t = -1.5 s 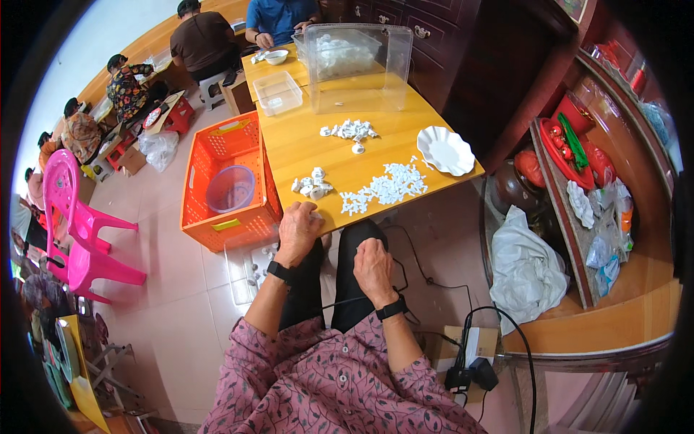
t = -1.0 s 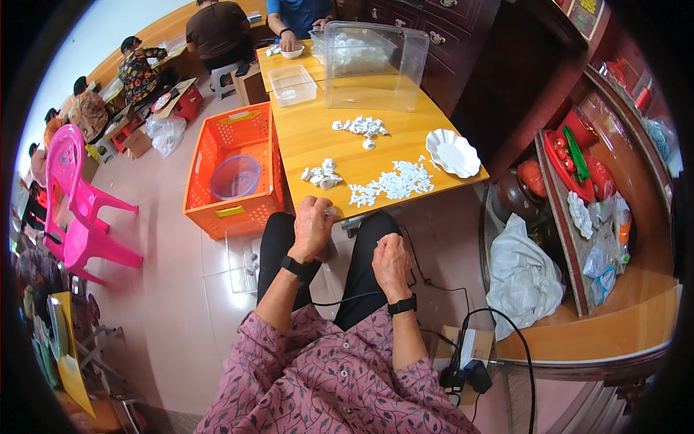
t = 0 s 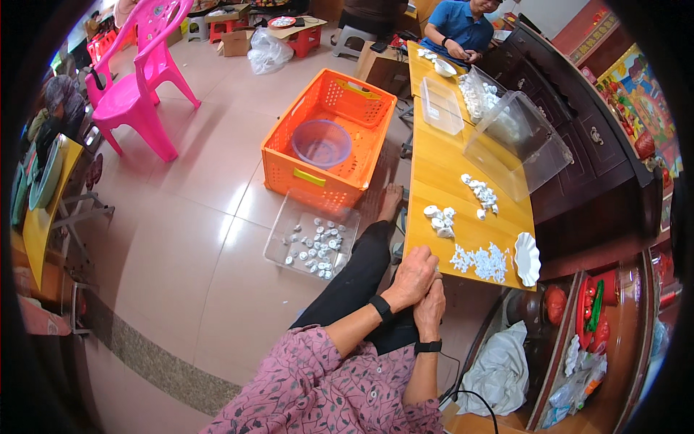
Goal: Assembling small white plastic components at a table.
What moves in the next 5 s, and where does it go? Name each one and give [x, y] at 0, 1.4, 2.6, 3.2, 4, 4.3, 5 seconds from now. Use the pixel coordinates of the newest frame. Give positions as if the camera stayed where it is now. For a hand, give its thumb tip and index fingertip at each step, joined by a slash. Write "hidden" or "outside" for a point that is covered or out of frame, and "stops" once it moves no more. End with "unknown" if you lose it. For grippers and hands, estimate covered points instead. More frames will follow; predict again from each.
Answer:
round white plastic cap: hidden [435, 285] [439, 303] [432, 297] [422, 290] stops
left hand: [434, 273]/[433, 262] [425, 273]/[441, 274] [434, 304]/[444, 292] [428, 304]/[438, 290] [418, 296]/[426, 285] stops
right hand: [420, 282]/[428, 283] [447, 307]/[446, 307] [445, 308]/[448, 309] [438, 303]/[443, 303] [428, 295]/[431, 296] stops

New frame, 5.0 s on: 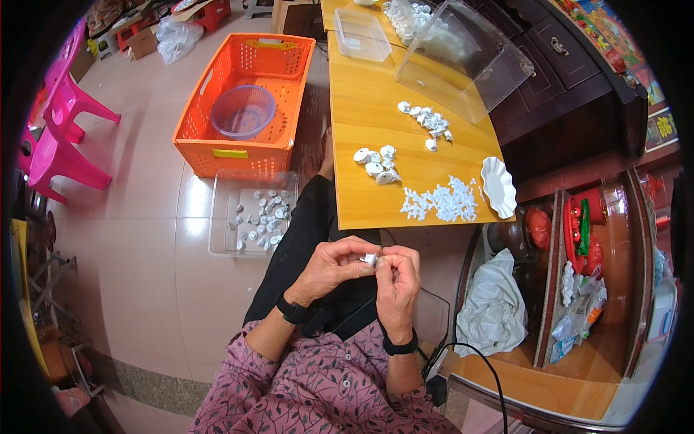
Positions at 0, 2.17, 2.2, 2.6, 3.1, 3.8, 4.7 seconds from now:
bunch of white plastic caps: [427, 119] [427, 119] [427, 119] [427, 119] [414, 122] [397, 156] [393, 168]
left hand: [371, 269]/[377, 250] [321, 230]/[322, 225] stops
right hand: [381, 261]/[384, 261] [434, 161]/[428, 136] [431, 162]/[424, 138] [434, 154]/[424, 129] [428, 139]/[418, 112] [421, 153]/[405, 121] [398, 152]/[380, 140]

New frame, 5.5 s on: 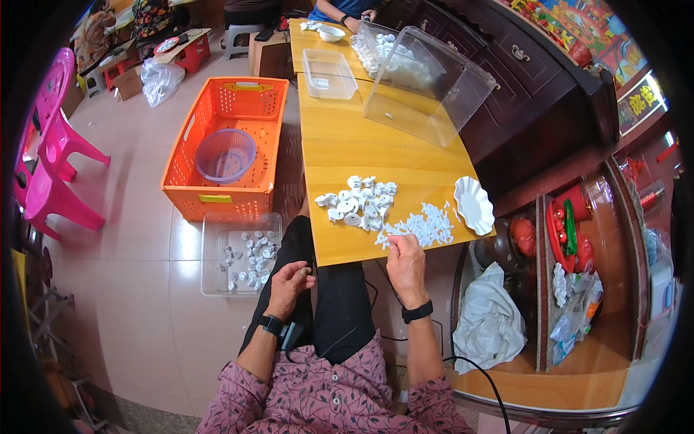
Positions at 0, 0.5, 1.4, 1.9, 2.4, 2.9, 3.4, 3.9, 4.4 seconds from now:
round white plastic cap: hidden hidden hidden hidden hidden [325, 203] [325, 275] [344, 290] [341, 288]
left hand: [303, 269]/[306, 263] [303, 270]/[305, 265] [303, 270]/[306, 264] [303, 270]/[306, 265] [303, 269]/[307, 264] [298, 267]/[302, 262] [320, 280]/[327, 265] [341, 291]/[349, 278] [339, 288]/[346, 277]
right hand: [394, 246]/[391, 238] [392, 234]/[389, 222] [390, 230]/[384, 221] [337, 226]/[334, 215] [321, 210]/[323, 195] [331, 212]/[328, 207] [332, 288]/[333, 282] [404, 263]/[403, 248] [396, 262]/[396, 249]

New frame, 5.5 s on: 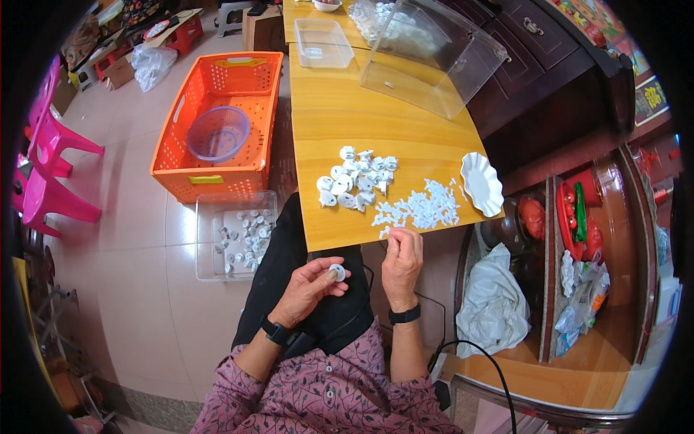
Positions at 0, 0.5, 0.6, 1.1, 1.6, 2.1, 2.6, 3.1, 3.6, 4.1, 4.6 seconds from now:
tiny white plastic pin: hidden hidden hidden hidden [395, 234] [357, 274] [347, 285] hidden hidden hidden hidden
right hand: [391, 237]/[393, 234] [398, 242]/[396, 230] [393, 243]/[392, 231] [385, 241]/[386, 235] [398, 235]/[396, 233] [361, 277]/[361, 266] [352, 285]/[360, 264] [351, 285]/[356, 264] [352, 285]/[355, 264] [348, 281]/[353, 279] [345, 279]/[350, 280]

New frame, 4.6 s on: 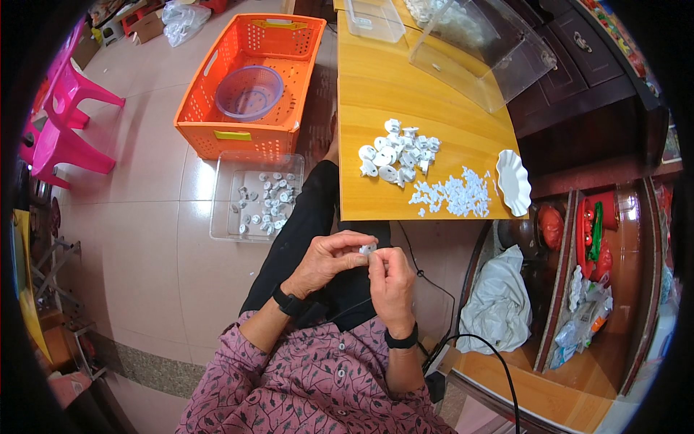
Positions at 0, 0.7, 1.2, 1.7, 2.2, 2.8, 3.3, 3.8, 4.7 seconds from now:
round white plastic cap: [367, 250] [348, 245] hidden hidden hidden hidden hidden hidden hidden
round white plastic cap: hidden hidden hidden hidden [337, 225] [359, 236] hidden hidden [327, 235]
left hand: [364, 258]/[372, 242] [346, 252]/[352, 234] [278, 204]/[273, 195] [315, 217]/[313, 205] [334, 230]/[335, 209] [349, 238]/[355, 229] [329, 243]/[331, 233] [320, 254]/[324, 247] [326, 249]/[330, 227]
right hand: [374, 255]/[378, 256] [362, 249]/[364, 249] [397, 193]/[402, 183] [372, 182]/[375, 179] [350, 239]/[352, 234] [376, 231]/[377, 227] [373, 241]/[374, 230] [411, 227]/[413, 218] [404, 222]/[408, 209]

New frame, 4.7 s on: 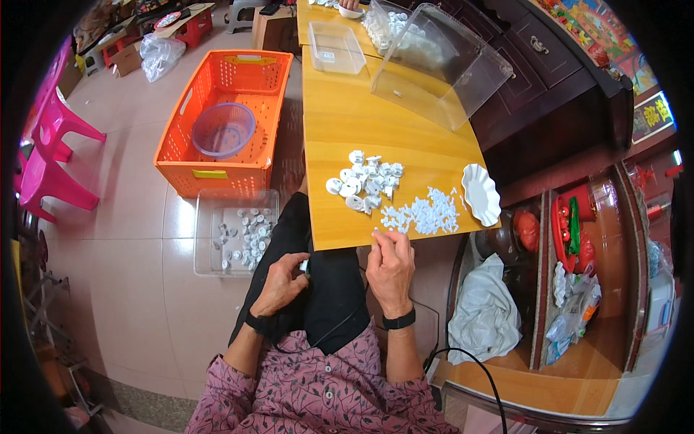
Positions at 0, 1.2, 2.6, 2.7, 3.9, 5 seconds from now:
round white plastic cap: [305, 265] [315, 271] hidden hidden [335, 273] [330, 279]
tiny white plastic pin: hidden [391, 236] [335, 275] [336, 275] [341, 280] hidden
left hand: [305, 278]/[307, 258] [318, 280]/[322, 260] [329, 269]/[334, 268] [329, 269]/[334, 269] [326, 277]/[338, 260] [332, 287]/[340, 270]
right hand: [375, 246]/[378, 233] [394, 239]/[391, 237] [336, 279]/[337, 276] [336, 279]/[337, 277] [345, 282]/[350, 280] [339, 284]/[343, 282]

